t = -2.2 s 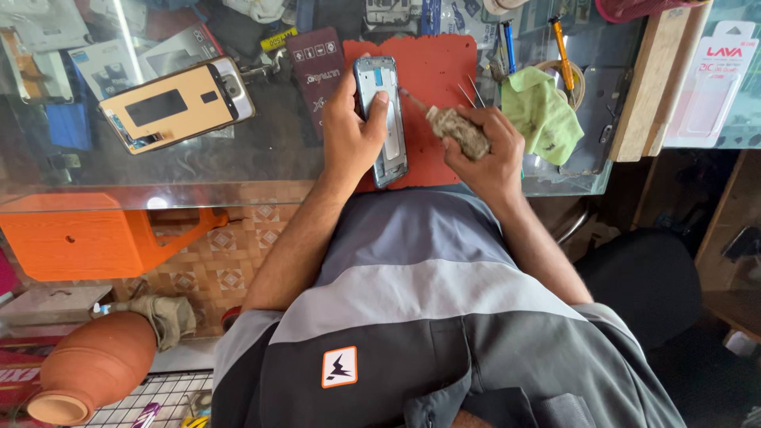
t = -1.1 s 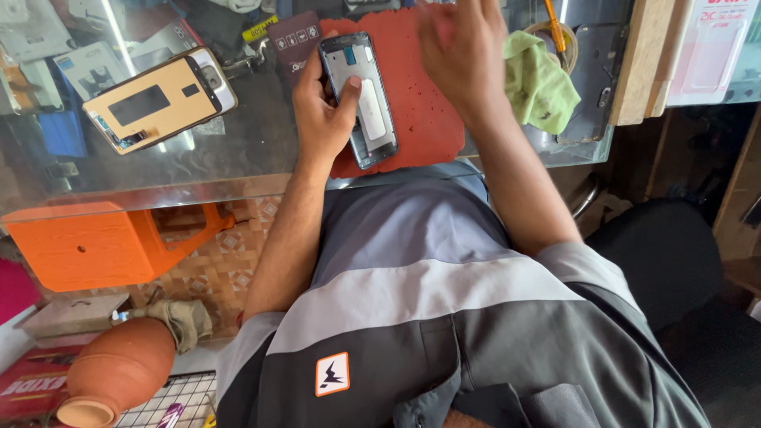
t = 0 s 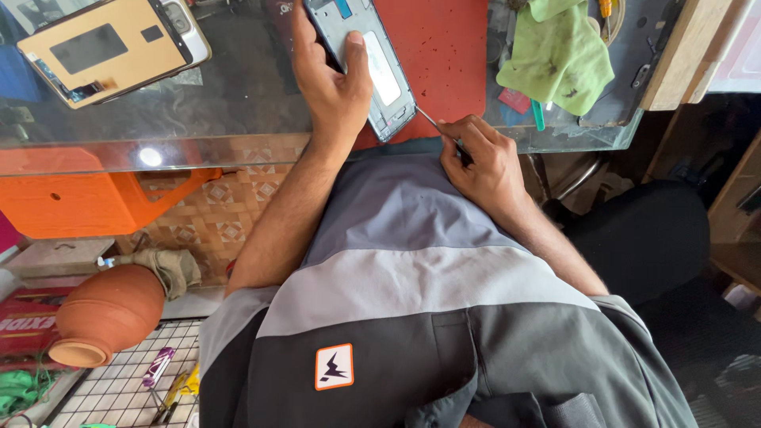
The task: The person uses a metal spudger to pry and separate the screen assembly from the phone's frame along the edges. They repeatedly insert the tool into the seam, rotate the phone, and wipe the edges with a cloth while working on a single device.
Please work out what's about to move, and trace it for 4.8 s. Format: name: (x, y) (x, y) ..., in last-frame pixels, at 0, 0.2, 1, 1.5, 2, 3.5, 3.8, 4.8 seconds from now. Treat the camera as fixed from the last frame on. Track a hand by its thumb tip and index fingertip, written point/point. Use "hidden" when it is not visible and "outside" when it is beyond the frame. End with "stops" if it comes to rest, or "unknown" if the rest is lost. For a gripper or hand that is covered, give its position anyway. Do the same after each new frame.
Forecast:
thin metal spudger: (442, 132) (444, 132) (443, 129) (439, 130) (437, 124) (403, 67) (395, 53) (380, 26)
right hand: (446, 138)/(443, 127) (445, 136)/(441, 124) (445, 134)/(440, 123) (441, 137)/(435, 122) (437, 126)/(435, 116) (417, 82)/(406, 57) (412, 66)/(397, 38) (393, 39)/(383, 13)

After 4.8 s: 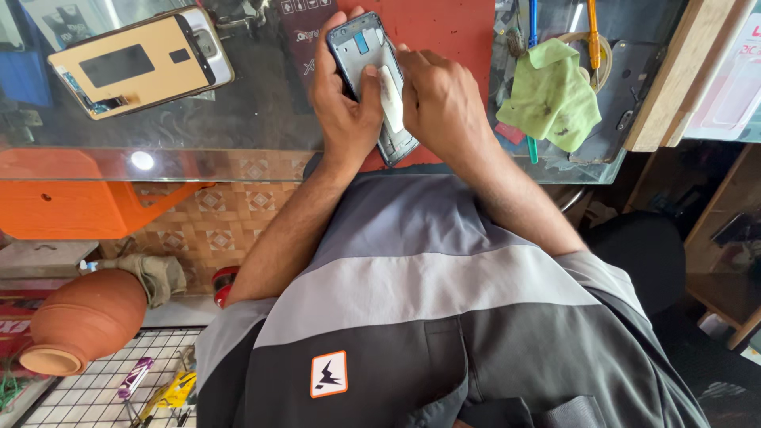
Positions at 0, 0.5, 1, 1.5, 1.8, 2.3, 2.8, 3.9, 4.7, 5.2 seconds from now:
phone frame without screen: (373, 88) (375, 86) (371, 86) (369, 86) (364, 87) (366, 88) (364, 90) (350, 88) (336, 68) (343, 93)
thin metal spudger: (397, 62) (391, 39) (380, 34) (359, 31) (349, 31) (353, 31) (350, 28) (400, 70) (418, 66) (447, 94)
left hand: (368, 67)/(340, 17) (367, 70)/(341, 14) (365, 67)/(339, 14) (360, 59)/(339, 5) (357, 53)/(353, 2) (358, 51)/(351, 5) (358, 51)/(349, 7) (359, 61)/(341, 35) (348, 149)/(304, 26) (388, 127)/(327, 57)
right hand: (408, 74)/(400, 51) (398, 54)/(392, 33) (389, 58)/(380, 30) (383, 65)/(371, 28) (380, 65)/(360, 28) (376, 58)/(362, 30) (378, 64)/(364, 26) (426, 93)/(400, 82) (407, 66)/(401, 37) (425, 89)/(432, 61)

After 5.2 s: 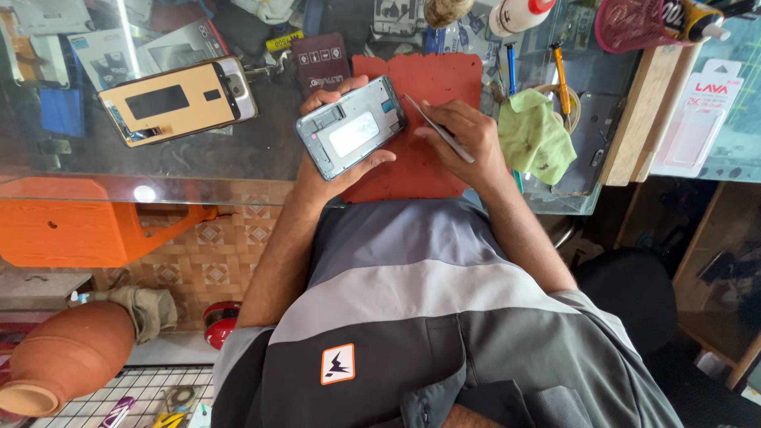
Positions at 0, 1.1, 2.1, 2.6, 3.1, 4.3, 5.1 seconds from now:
phone frame without screen: (352, 126) (354, 129) (352, 128) (350, 127) (355, 125) (370, 141) (373, 139)
thin metal spudger: (440, 130) (434, 146) (425, 123) (426, 123) (429, 136) (447, 157) (442, 165)
left hand: (390, 156)/(340, 97) (389, 148)/(345, 103) (388, 149)/(343, 101) (389, 147)/(344, 100) (390, 146)/(347, 103) (392, 149)/(360, 118) (371, 139)/(358, 129)
right hand: (421, 125)/(427, 103) (415, 128)/(422, 124) (405, 104)/(411, 101) (404, 100)/(406, 95) (414, 120)/(419, 118) (426, 135)/(430, 136) (426, 154)/(436, 147)

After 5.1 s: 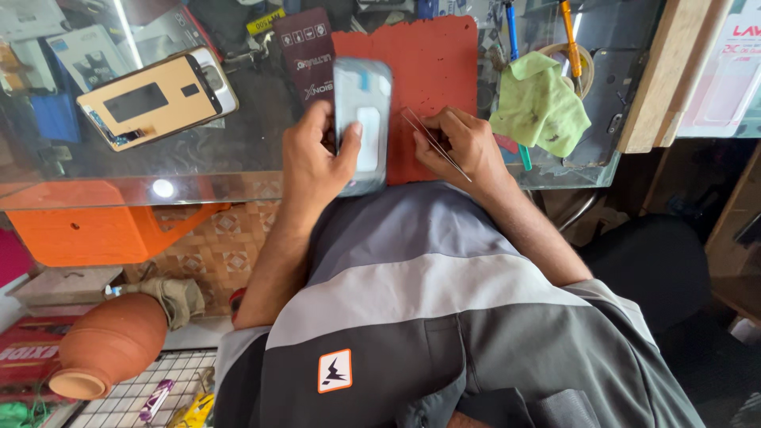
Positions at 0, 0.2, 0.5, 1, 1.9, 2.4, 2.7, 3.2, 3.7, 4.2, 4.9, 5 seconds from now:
phone frame without screen: (361, 125) (360, 109) stops
thin metal spudger: (439, 147) (448, 155) (438, 165) (436, 165) (440, 167) (442, 173) (446, 177) (445, 177) (439, 171) (444, 174) stops
left hand: (359, 125)/(345, 116) (363, 106)/(332, 74) (362, 99)/(314, 41) (355, 105)/(306, 49) (353, 104)/(303, 49) (352, 104)/(304, 53) stops
right hand: (421, 137)/(432, 128) (424, 139)/(432, 134) (419, 151)/(420, 143) (417, 149)/(419, 142) (418, 150)/(427, 151) (420, 154)/(430, 158) (424, 159)/(433, 162) (425, 159)/(434, 161) (419, 153)/(428, 154) stops

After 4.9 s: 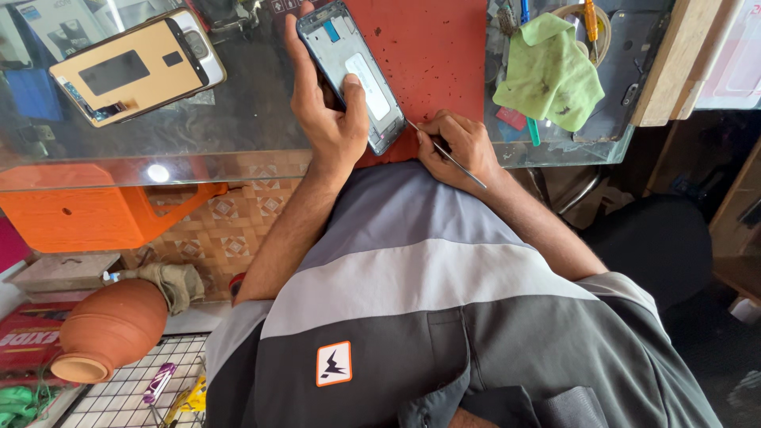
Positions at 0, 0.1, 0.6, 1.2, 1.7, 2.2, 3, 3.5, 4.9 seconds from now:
thin metal spudger: (448, 156) (447, 154) (441, 154) (435, 162) (435, 160) (423, 135) (387, 54) (382, 59) (368, 58)
right hand: (421, 133)/(429, 131) (420, 133)/(428, 131) (418, 132)/(426, 130) (411, 133)/(417, 132) (411, 128)/(416, 127) (401, 114)/(407, 110) (357, 31)/(362, 24) (351, 24)/(358, 18) (336, 20)/(343, 11)

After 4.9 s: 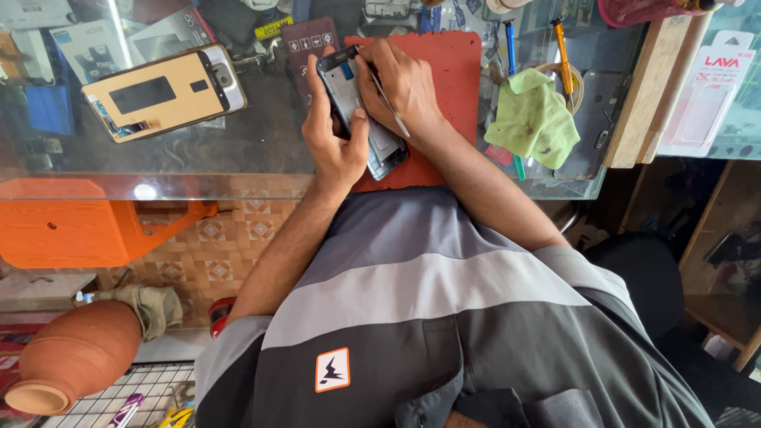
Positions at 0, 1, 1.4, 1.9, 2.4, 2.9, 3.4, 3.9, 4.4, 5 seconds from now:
small grimy squeeze bottle: (439, 0) (439, 0) (439, 0) (439, 0) (439, 0) (439, 0) (439, 0) (439, 0) (425, 56) (411, 99)
thin metal spudger: (384, 96) (386, 100) (387, 100) (396, 98) (408, 104) (437, 179) (483, 139) hidden hidden hidden
left hand: (356, 109)/(309, 55) (358, 113)/(314, 56) (358, 112)/(314, 56) (359, 110)/(313, 54) (361, 109)/(318, 54) (368, 109)/(324, 57) (369, 105)/(323, 57) (359, 98)/(327, 64) (363, 90)/(350, 60) (364, 88)/(350, 57)
right hand: (359, 63)/(367, 57) (351, 68)/(358, 64) (356, 66)/(362, 60) (372, 65)/(380, 64) (377, 73)/(386, 72) (411, 154)/(419, 153) (491, 125)/(482, 105) (492, 54)/(522, 30) (423, 71)/(436, 29) (403, 113)/(408, 72)

